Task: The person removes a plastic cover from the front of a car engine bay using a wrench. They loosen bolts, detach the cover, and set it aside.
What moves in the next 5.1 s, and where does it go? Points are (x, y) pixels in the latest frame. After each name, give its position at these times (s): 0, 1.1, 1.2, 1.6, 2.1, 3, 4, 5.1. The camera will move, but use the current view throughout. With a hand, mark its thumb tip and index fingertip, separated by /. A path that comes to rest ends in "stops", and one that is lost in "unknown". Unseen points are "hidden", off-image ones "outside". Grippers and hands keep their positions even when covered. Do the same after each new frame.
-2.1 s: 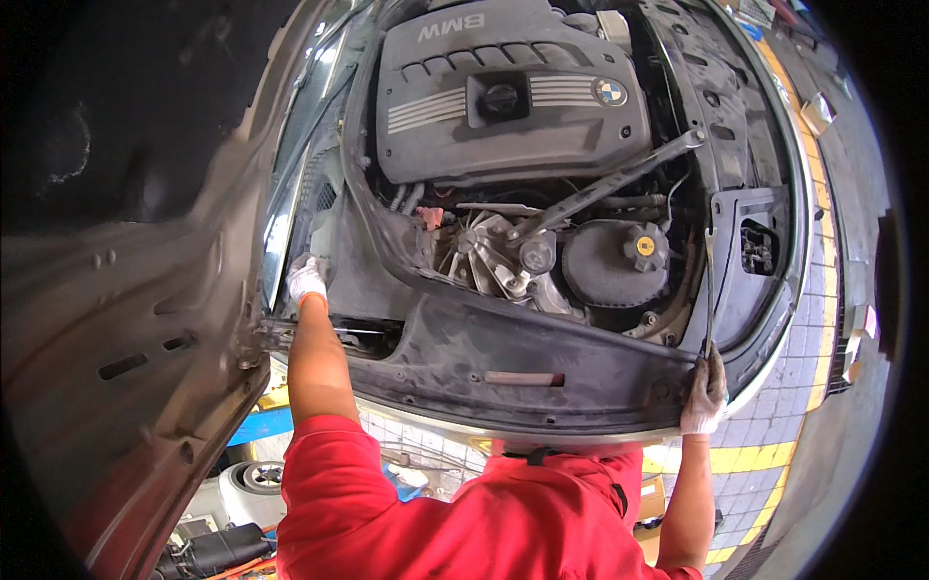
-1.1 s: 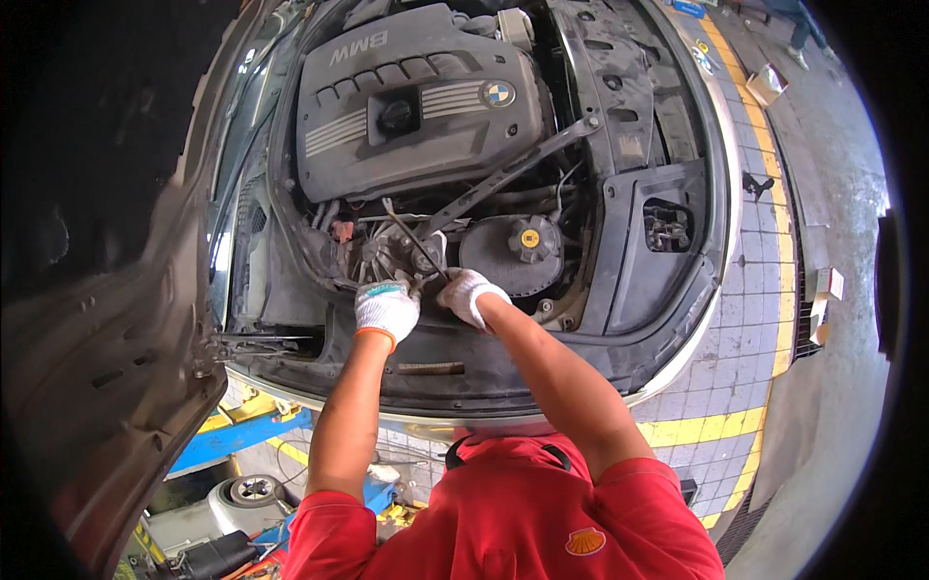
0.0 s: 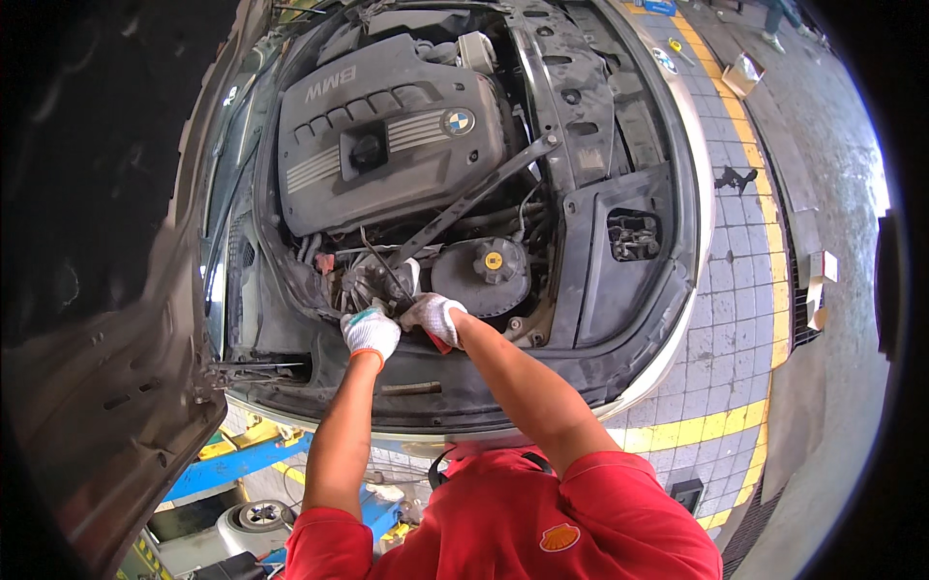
metal pry tool with red handle: (398, 283) (408, 289) (414, 282) (417, 281) (437, 262) (573, 357) (626, 434) (554, 419)
black plastic side cover panel: (418, 368) (419, 374) (416, 371) (429, 368) (414, 367) (418, 364) (413, 365) (406, 352)
left hand: (387, 321)/(377, 311) (388, 320)/(386, 316) (391, 314)/(389, 310) (404, 312)/(397, 310) (356, 304)/(347, 305) (237, 312)/(239, 321) (286, 327)/(279, 324) (318, 334)/(320, 342)
right hand: (403, 328)/(404, 326) (407, 328)/(399, 326) (412, 322)/(402, 321) (414, 317)/(406, 299) (424, 299)/(421, 284) (539, 396)/(540, 378) (590, 447)/(593, 428) (530, 439)/(531, 410)

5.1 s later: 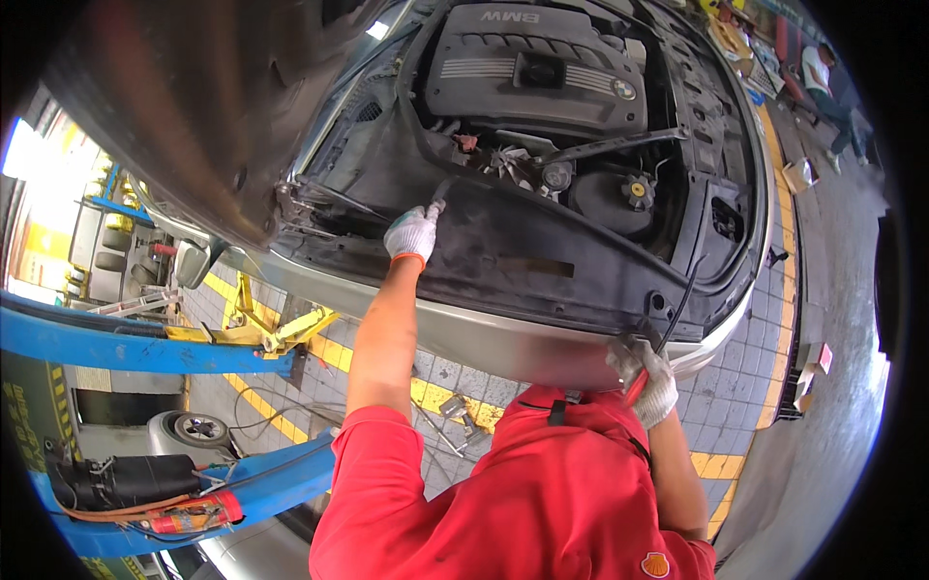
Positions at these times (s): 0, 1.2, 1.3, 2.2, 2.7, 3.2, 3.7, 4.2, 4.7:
metal pry tool with red handle: (669, 331) (385, 277) (375, 278) (352, 258) (374, 268) (358, 262) (346, 273) (350, 279) (368, 280)
black plastic side cover panel: (534, 242) (502, 236) stops
left hand: (437, 200)/(421, 217) (340, 262)/(327, 256) (339, 264)/(325, 258) (340, 260)/(322, 253) (340, 267)/(324, 254) (339, 260)/(326, 253) stops
right hand: (646, 346)/(643, 324) (404, 293)/(416, 275) (389, 291)/(403, 274) (360, 264)/(369, 257) (383, 276)/(387, 264) (368, 270)/(375, 260) (353, 282)/(362, 270) (358, 284)/(366, 274) (374, 283)/(385, 275)

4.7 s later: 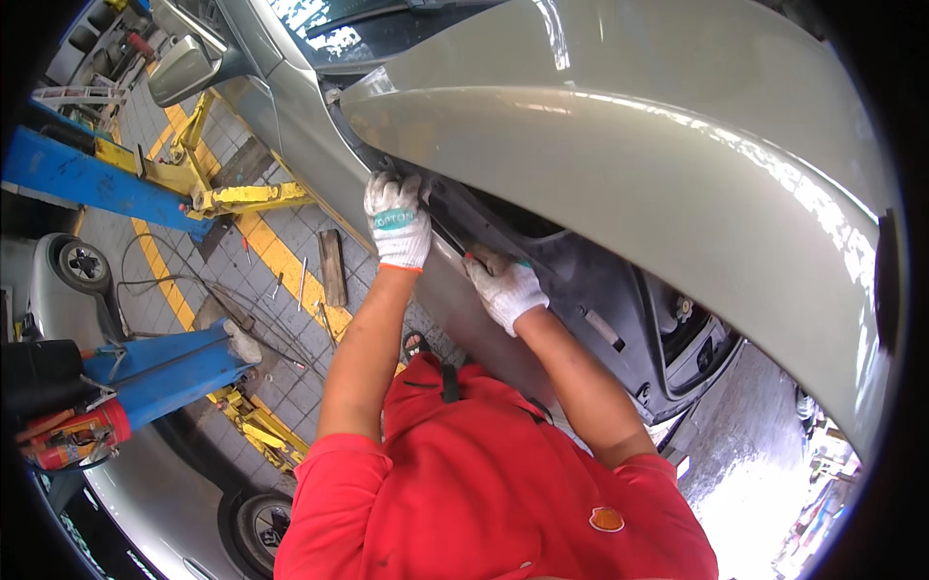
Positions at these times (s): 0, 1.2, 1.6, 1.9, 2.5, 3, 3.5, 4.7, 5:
metal pry tool with red handle: (454, 244) (449, 200) (451, 209) (440, 195) (444, 204) (435, 226) (443, 230) (507, 369) (529, 402)
left hand: (422, 190)/(416, 177) (385, 157)/(375, 149) (390, 160)/(376, 152) (383, 161)/(375, 149) (372, 150)/(359, 148) (379, 156)/(373, 149) (393, 150)/(375, 141) (369, 41)/(364, 41) (308, 73)/(298, 72)
right hand: (469, 258)/(473, 248) (473, 227)/(471, 223) (479, 228)/(475, 218) (479, 198)/(479, 191) (477, 231)/(477, 222) (456, 243)/(461, 243) (456, 257)/(461, 237) (512, 422)/(524, 401) (520, 451)/(532, 433)

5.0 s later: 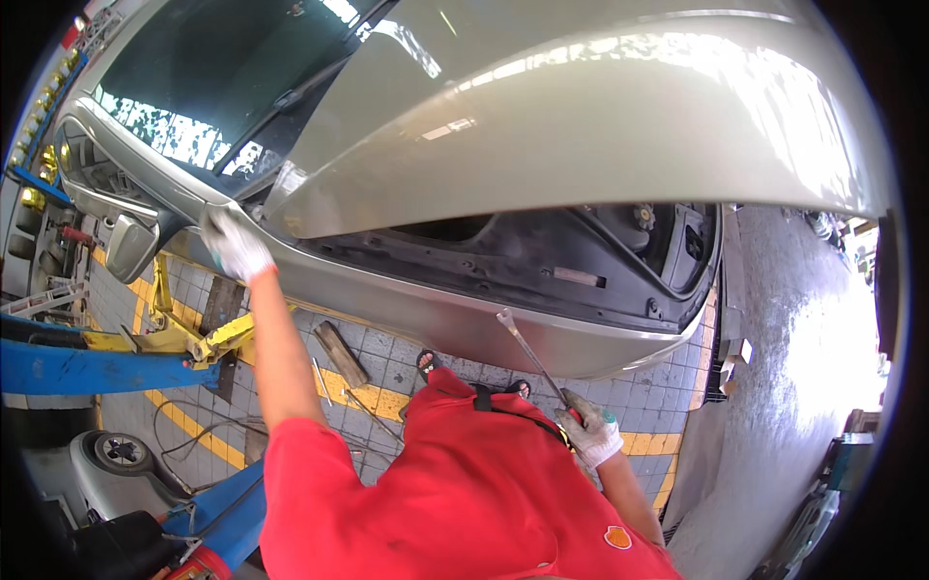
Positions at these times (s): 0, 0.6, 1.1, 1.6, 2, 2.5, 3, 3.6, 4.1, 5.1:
metal pry tool with red handle: (544, 373) (627, 379) (658, 394) (667, 348) (703, 301) (682, 293) (703, 288) (695, 277) (701, 280) (709, 307)
black plastic side cover panel: (578, 254) (596, 259) (612, 265) (638, 288) (644, 277) (717, 293) (702, 286) (702, 268) (693, 263) (693, 263)
left hand: (224, 207)/(217, 209) (485, 213)/(457, 222) (483, 221)/(450, 226) (495, 229)/(458, 232) (470, 224)/(439, 228) (667, 321)/(680, 299) (673, 305)/(678, 290) (677, 333)/(677, 308) (702, 261)/(689, 247) (706, 173)/(708, 176)
right hand: (560, 418)/(563, 397) (622, 423)/(626, 407) (635, 426)/(632, 426) (679, 334)/(677, 327) (685, 306)/(684, 302) (681, 319)/(670, 311) (697, 311)/(690, 300) (687, 273)/(685, 269) (698, 284)/(693, 282) (718, 331)/(710, 325)

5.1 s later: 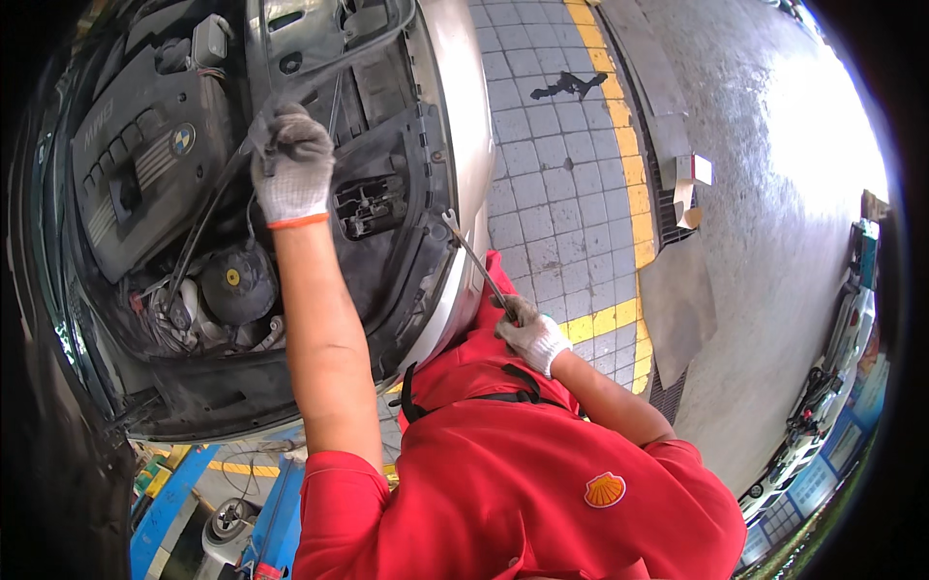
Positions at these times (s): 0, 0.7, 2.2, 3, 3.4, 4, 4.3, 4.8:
black rubber seal strip: (348, 61) (382, 63) (381, 84) outside outside (376, 33) (392, 63) (391, 77)
left hand: (257, 124)/(280, 107) (354, 179)/(343, 154) (376, 185)/(373, 166) (188, 29)/(212, 27) (194, 15)/(231, 15) (399, 167)/(399, 166) (396, 186)/(389, 185) (404, 205)/(378, 193)

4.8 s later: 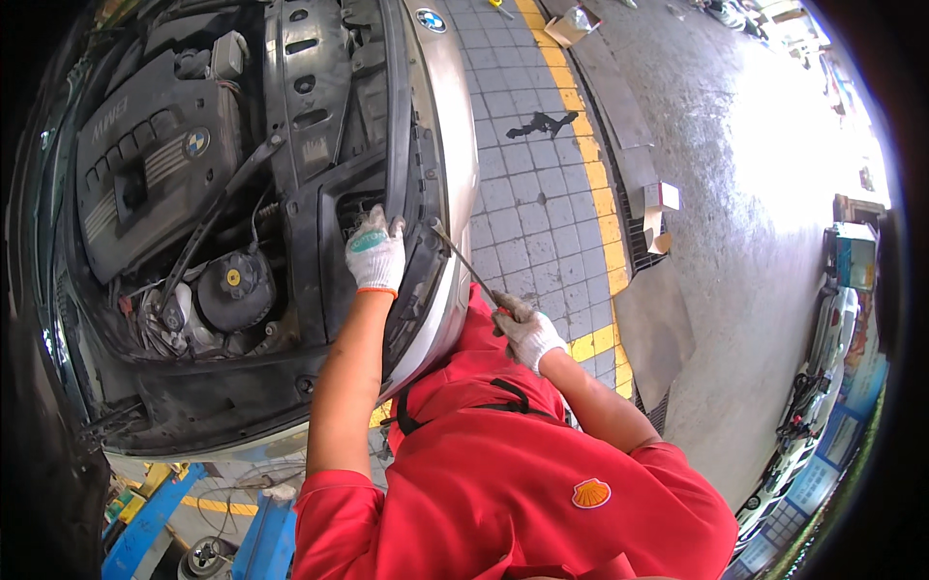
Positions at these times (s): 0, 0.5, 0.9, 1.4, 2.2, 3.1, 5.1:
metal pry tool with red handle: (475, 274) (466, 281) (454, 294) (455, 294) (474, 291) (492, 273) (476, 223)
black plastic side cover panel: (229, 397) (229, 397) (229, 397) (229, 397) (229, 397) (263, 384) (240, 558)
left hand: (399, 219)/(375, 209) (418, 235)/(414, 206) (429, 235)/(436, 212) (413, 240)/(418, 225) (405, 240)/(407, 226) (422, 241)/(386, 237) (346, 412)/(335, 408)
right hand: (494, 320)/(492, 296) (480, 326)/(481, 302) (461, 324)/(464, 298) (473, 339)/(473, 308) (484, 341)/(486, 316) (497, 324)/(500, 302) (447, 197)/(440, 180)

